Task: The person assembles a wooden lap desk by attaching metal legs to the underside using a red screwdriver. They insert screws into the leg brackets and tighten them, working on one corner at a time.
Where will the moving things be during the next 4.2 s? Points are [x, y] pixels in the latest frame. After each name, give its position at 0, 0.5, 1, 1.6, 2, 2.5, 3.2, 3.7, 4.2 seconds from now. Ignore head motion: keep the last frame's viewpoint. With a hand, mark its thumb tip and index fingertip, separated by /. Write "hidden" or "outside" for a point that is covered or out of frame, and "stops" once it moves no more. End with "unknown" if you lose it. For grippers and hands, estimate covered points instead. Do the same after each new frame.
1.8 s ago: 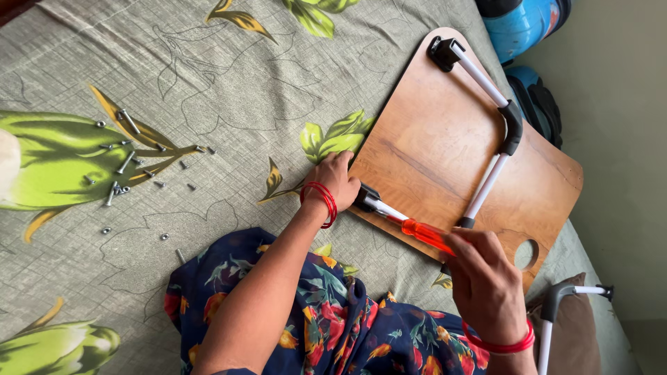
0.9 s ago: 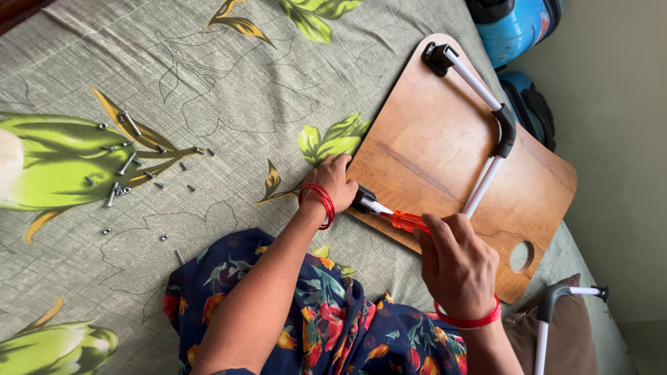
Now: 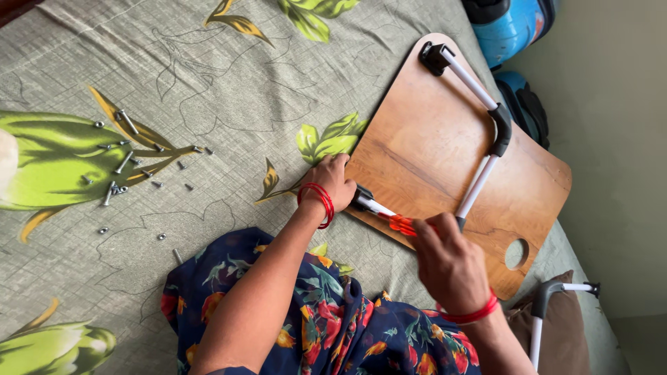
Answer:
red screwdriver: [399, 224] [396, 234] [394, 225] [405, 241] [417, 241] [421, 240] [415, 234] [413, 226] [406, 229]
wooden lap desk with metal leg: [456, 173] [455, 183] [454, 186] [456, 181] [447, 186] [445, 178] [443, 177] [452, 186] [456, 187]
left hand: [350, 181]/[344, 156] [351, 179]/[345, 157] [353, 179]/[347, 158] [362, 175]/[352, 155] [360, 170]/[350, 153] [362, 169]/[351, 153] [361, 172]/[351, 156] [363, 175]/[354, 159] [364, 176]/[357, 159]
right hand: [411, 239]/[413, 225] [414, 256]/[419, 252] [398, 237]/[404, 226] [406, 249]/[415, 241] [427, 250]/[424, 238] [432, 259]/[435, 251] [422, 247]/[425, 239] [415, 236]/[432, 230] [414, 240]/[423, 240]

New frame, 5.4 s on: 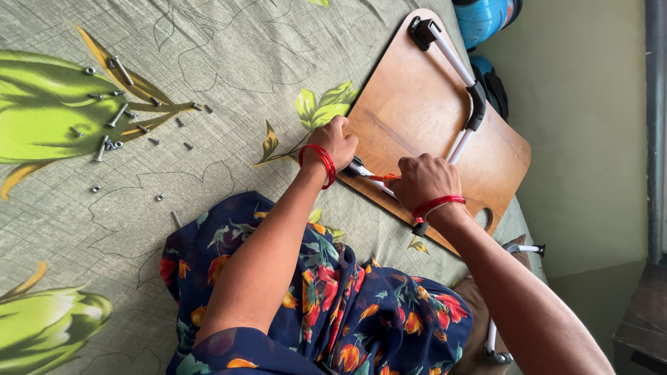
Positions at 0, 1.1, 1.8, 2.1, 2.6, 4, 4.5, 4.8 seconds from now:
red screwdriver: [392, 179] [402, 176] [394, 147] [352, 118] [163, 70] [380, 135] [443, 191] [449, 192]
wooden lap desk with metal leg: [435, 141] [431, 134] [432, 129] [427, 123] [427, 123] [427, 123] [427, 123] [460, 137]
long metal bolt: [123, 71] [123, 71] [123, 71] [123, 71] [123, 71] [313, 85] hidden hidden
left hand: [351, 137]/[343, 121] [350, 111]/[342, 100] [346, 106]/[336, 101] [295, 84]/[318, 86] [288, 83]/[305, 78] [301, 66]/[313, 72] [309, 125]/[312, 125] [339, 125]/[315, 139]
right hand: [386, 179]/[407, 180] [402, 177]/[424, 182] [395, 162]/[406, 149] [358, 131]/[366, 119] [169, 89]/[180, 68] [394, 146]/[397, 140] [455, 206]/[452, 196] [437, 218]/[445, 206]

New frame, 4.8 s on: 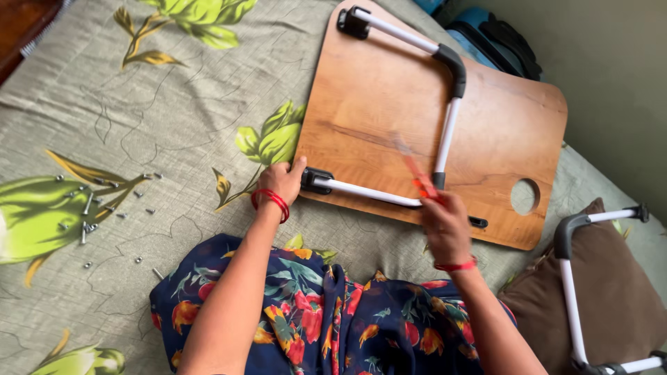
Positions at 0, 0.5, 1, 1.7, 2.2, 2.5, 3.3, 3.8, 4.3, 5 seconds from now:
red screwdriver: [423, 184] [406, 164] [408, 202] [391, 197] [374, 53] [293, 128] [235, 162] stops
wooden lap desk with metal leg: [432, 130] [434, 148] [494, 260] [476, 270] [516, 260] [500, 232] [528, 226] [528, 226] [454, 224] [438, 222]
long metal bolt: hidden hidden hidden [246, 234] [241, 192] [234, 182] [220, 150] [307, 167] [331, 211] [319, 215]
left hand: [303, 159]/[292, 178] [301, 165]/[304, 177] [243, 228]/[248, 255] [187, 246]/[239, 179] [175, 194]/[229, 132] [164, 174]/[212, 127] [224, 154]/[144, 94] [326, 167]/[290, 76] [323, 280]/[304, 166] [322, 268]/[299, 165]
right hand: [422, 213]/[422, 199] [428, 218]/[418, 197] [454, 287]/[433, 245] [429, 291]/[412, 230] [386, 119]/[384, 40] [310, 149]/[293, 118] [296, 124]/[287, 109] [319, 172]/[314, 158] [342, 211]/[351, 206] [325, 228]/[339, 219]

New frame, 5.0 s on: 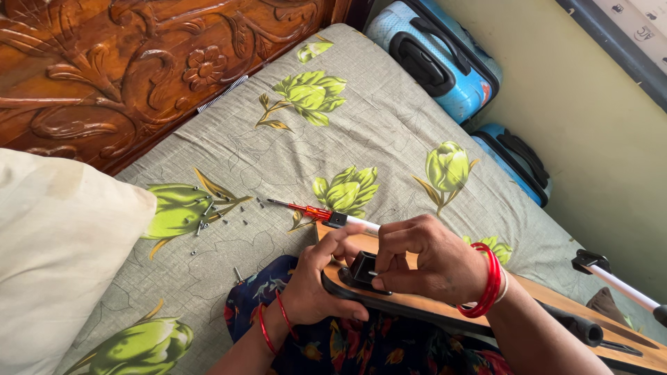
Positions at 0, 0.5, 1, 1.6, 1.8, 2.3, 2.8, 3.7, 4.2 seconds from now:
red screwdriver: [308, 211] [308, 211] [308, 211] [308, 211] [308, 211] [308, 211] [308, 211] [321, 203] [320, 190]
wooden lap desk with metal leg: [482, 302] [482, 301] [482, 303] [495, 321] [480, 325] [448, 340] [431, 326] [452, 314] [452, 314]
left hand: [369, 321]/[363, 227] [370, 310]/[341, 209] [354, 302]/[352, 222] [316, 289]/[342, 230] [306, 295]/[328, 246] [292, 332]/[314, 313] [226, 273]/[226, 267] [201, 256]/[196, 252] [241, 256]/[246, 256]
right hand: [377, 285]/[390, 280] [371, 268]/[381, 264] [368, 254]/[377, 247] [369, 327]/[362, 258] [365, 363]/[357, 279] outside/[321, 346] outside/[303, 341] [338, 203]/[339, 188] [335, 200]/[341, 192]

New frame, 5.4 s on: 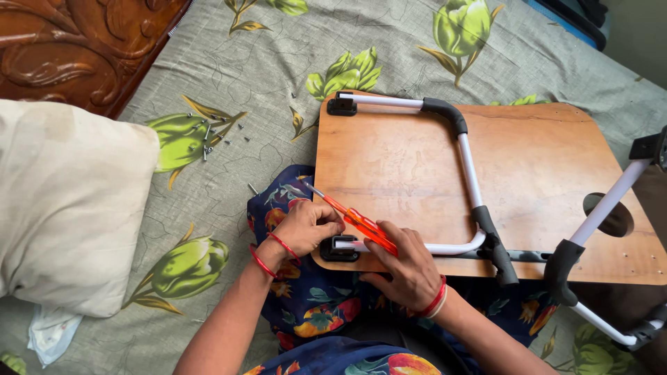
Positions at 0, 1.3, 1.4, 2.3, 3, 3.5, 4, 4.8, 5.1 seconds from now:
red screwdriver: [356, 219] [369, 102] [302, 119] [302, 119] [227, 115] [330, 58] outside [454, 77] [474, 67]
wooden lap desk with metal leg: [479, 187] [530, 127] [529, 136] [500, 128] [500, 128] [500, 128] [500, 128] [517, 144] [518, 143]
left hand: [340, 228]/[338, 229] [333, 112]/[336, 111] [322, 134]/[325, 128] [259, 149]/[253, 143] [246, 144]/[231, 144] [334, 98]/[318, 77] [276, 113]/[282, 100] [363, 156]/[370, 150] [367, 153]/[379, 145]
right hand: [370, 278]/[367, 240] [437, 121]/[433, 113] [428, 112]/[426, 98] [373, 77]/[368, 52] [363, 70]/[361, 43] [358, 82]/[349, 51] [385, 23]/outside [479, 73]/[468, 36] [537, 48]/[527, 5]

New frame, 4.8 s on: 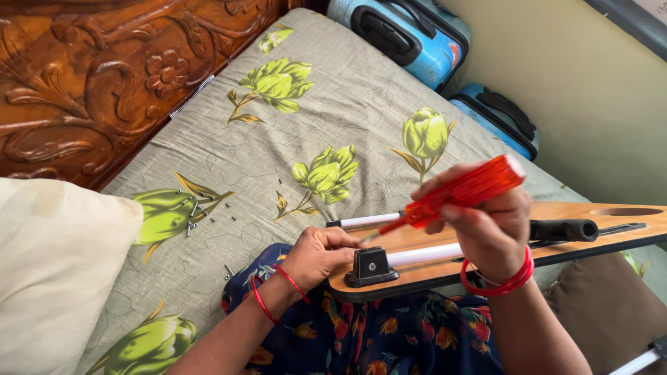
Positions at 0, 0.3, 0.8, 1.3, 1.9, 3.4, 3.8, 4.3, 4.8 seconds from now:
red screwdriver: [432, 206] [447, 199] [462, 203] [459, 203] [448, 189] [458, 244] [455, 228] [441, 201] [450, 241]
wooden lap desk with metal leg: [490, 245] [490, 244] [491, 244] [490, 242] [488, 235] [497, 232] [497, 235] [504, 234] [510, 223]
left hand: [358, 254]/[364, 248] [362, 252]/[372, 246] [356, 250]/[368, 241] [351, 246]/[362, 220] [375, 285]/[332, 212] [383, 274]/[355, 229] [383, 277]/[368, 239] [385, 280]/[371, 251] [373, 262]/[363, 236]
right hand: [450, 206]/[440, 179] [488, 195]/[477, 167] [509, 194]/[485, 168] [511, 193]/[488, 166] [491, 181]/[490, 141] [492, 264]/[510, 193] [487, 233]/[504, 164] [456, 183]/[463, 138] [407, 245]/[433, 195]

